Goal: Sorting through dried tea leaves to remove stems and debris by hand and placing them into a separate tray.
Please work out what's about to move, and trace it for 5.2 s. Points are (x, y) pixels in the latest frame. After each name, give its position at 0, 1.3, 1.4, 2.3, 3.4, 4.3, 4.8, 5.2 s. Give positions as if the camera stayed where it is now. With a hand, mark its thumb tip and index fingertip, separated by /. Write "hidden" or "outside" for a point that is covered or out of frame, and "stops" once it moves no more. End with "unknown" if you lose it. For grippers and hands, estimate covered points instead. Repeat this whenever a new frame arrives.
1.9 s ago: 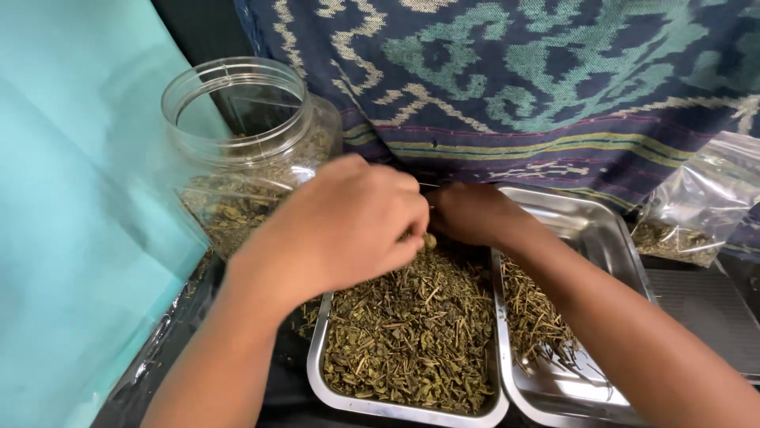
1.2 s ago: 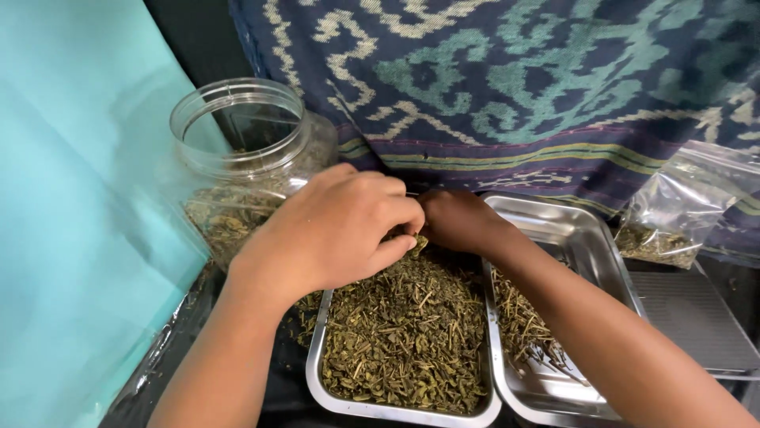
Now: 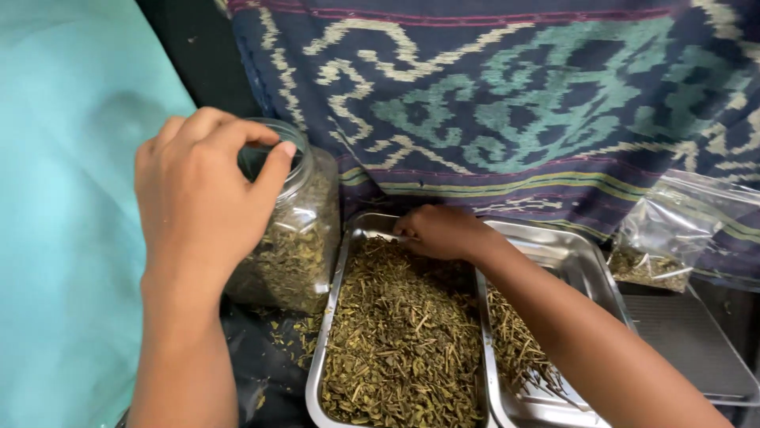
left hand: (283, 147)/(275, 147) (437, 254)/(427, 234) (440, 270)/(430, 246) (451, 289)/(437, 274) (392, 290)/(379, 295) (383, 280)/(372, 292) (379, 276)/(371, 296) (386, 277)/(377, 294)
right hand: (406, 244)/(397, 238) (501, 278)/(492, 285) (511, 291)/(511, 301) (499, 263)/(487, 258) (446, 248)/(449, 253) (436, 262)/(443, 264) (414, 272)/(419, 268) (452, 275)/(456, 274)

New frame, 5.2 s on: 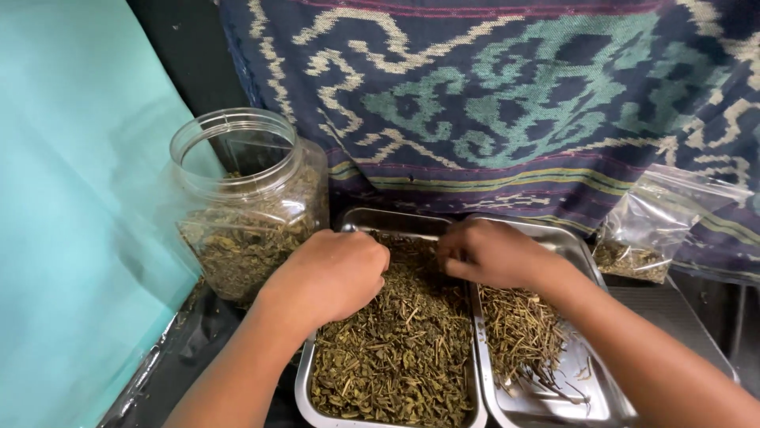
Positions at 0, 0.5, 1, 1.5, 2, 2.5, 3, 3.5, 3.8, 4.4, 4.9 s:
short pale tea stem: hidden hidden hidden hidden hidden hidden hidden hidden (420, 327) (441, 300) (465, 302)
left hand: (375, 269)/(366, 286) (363, 269)/(359, 287) (370, 266)/(365, 290) (367, 264)/(360, 285) (357, 272)/(358, 290) (353, 271)/(355, 297) (366, 274)/(357, 294) (383, 281)/(360, 297) (391, 291)/(362, 293) (440, 299)/(411, 300) (425, 284)/(401, 305)
right hand: (441, 267)/(444, 267) (464, 262)/(459, 262) (371, 248)/(367, 250) (406, 258)/(402, 274) (456, 282)/(423, 277) (418, 338)/(408, 319) (414, 354)/(423, 346) (416, 340)/(424, 331) (426, 330)/(424, 326) (440, 297)/(434, 300) (477, 307)/(481, 319)

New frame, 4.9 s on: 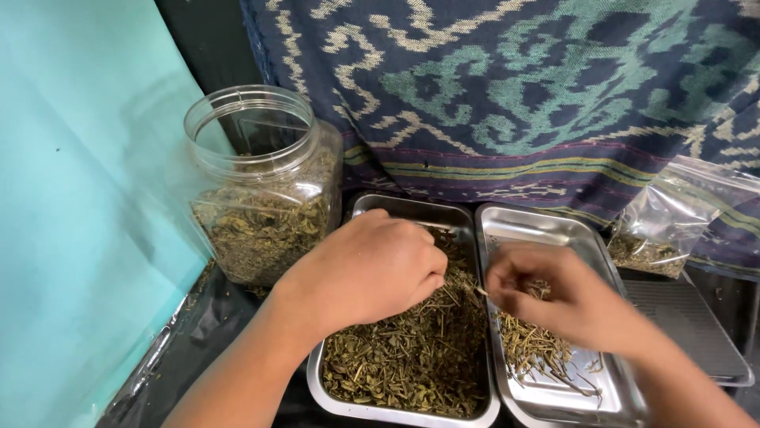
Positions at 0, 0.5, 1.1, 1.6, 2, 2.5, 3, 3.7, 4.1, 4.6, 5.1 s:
thin tan tea stem: hidden hidden (452, 297) (479, 306) hidden hidden hidden hidden hidden hidden hidden
thin tan tea stem: hidden hidden hidden hidden (441, 317) (469, 316) hidden hidden hidden hidden hidden
left hand: (441, 272)/(415, 292) (414, 298)/(406, 289) (437, 285)/(417, 303) (471, 308)/(456, 302) (426, 314)/(428, 316) (469, 318)/(454, 310) (424, 269)/(406, 293) (427, 330)/(435, 329) (410, 301)/(406, 323) (474, 317)/(457, 312) (381, 291)/(376, 298)
right hand: (494, 296)/(497, 309) (555, 295)/(535, 276) (519, 323)/(503, 296) (488, 315)/(497, 314) (525, 326)/(521, 289) (474, 324)/(489, 329) (456, 369)/(470, 347) (485, 336)/(489, 330) (482, 359)/(482, 329) (494, 336)/(495, 336) (464, 344)/(467, 325)

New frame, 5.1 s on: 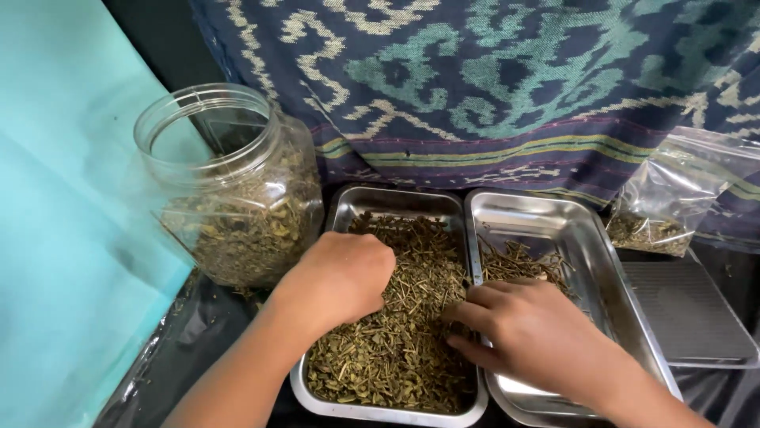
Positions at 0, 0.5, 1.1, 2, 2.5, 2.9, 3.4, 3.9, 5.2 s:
left hand: (363, 289)/(357, 297) (404, 301)/(374, 298) (389, 286)/(356, 283) (356, 247)/(358, 271) (360, 252)/(361, 273) (368, 248)/(362, 276) (383, 252)/(368, 277) (393, 264)/(375, 268) (378, 259)/(376, 247)
right hand: (448, 339)/(451, 320) (416, 307)/(422, 294) (450, 307)/(448, 303) (388, 272)/(393, 253) (396, 281)/(389, 279) (419, 274)/(398, 265) (427, 290)/(421, 267) (409, 299)/(407, 285) (530, 253)/(507, 243)

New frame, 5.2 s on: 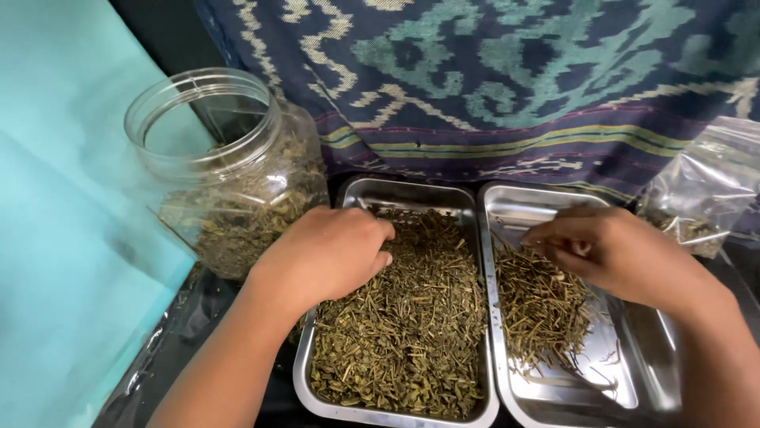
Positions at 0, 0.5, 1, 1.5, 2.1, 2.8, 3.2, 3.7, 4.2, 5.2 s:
left hand: (385, 259)/(383, 245) (376, 242)/(378, 254) (391, 245)/(400, 233) (394, 264)/(402, 240) (397, 213)/(395, 212) (408, 252)/(417, 215) (400, 245)/(403, 211) (399, 242)/(379, 238) (403, 245)/(373, 245) (415, 253)/(417, 219)
right hand: (549, 255)/(524, 243) (553, 270)/(534, 253) (550, 276)/(534, 253) (552, 277)/(539, 249) (550, 282)/(536, 252) (521, 337)/(495, 306) (433, 320)/(423, 285) (435, 299)/(430, 294) (544, 301)/(526, 284) (557, 283)/(536, 271)

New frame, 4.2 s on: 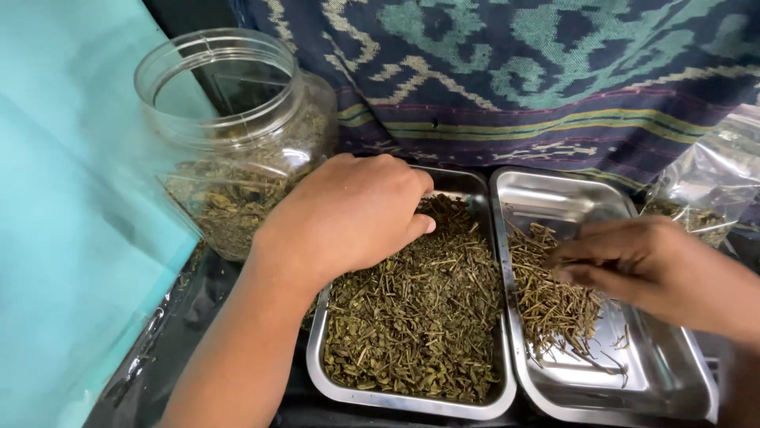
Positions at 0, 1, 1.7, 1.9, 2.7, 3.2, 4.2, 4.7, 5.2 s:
left hand: (427, 226)/(395, 225) (436, 236)/(435, 202) (435, 237)/(436, 201) (436, 237)/(436, 201) (438, 239)/(438, 207) (440, 244)/(437, 217) (441, 245)/(433, 219) (441, 248)/(436, 222) (448, 261)/(424, 246)
right hand: (567, 286)/(546, 269) (573, 270)/(551, 257) (576, 267)/(557, 261) (575, 271)/(555, 257) (568, 273)/(552, 255) (558, 277)/(542, 257) (557, 280)/(540, 259) stops

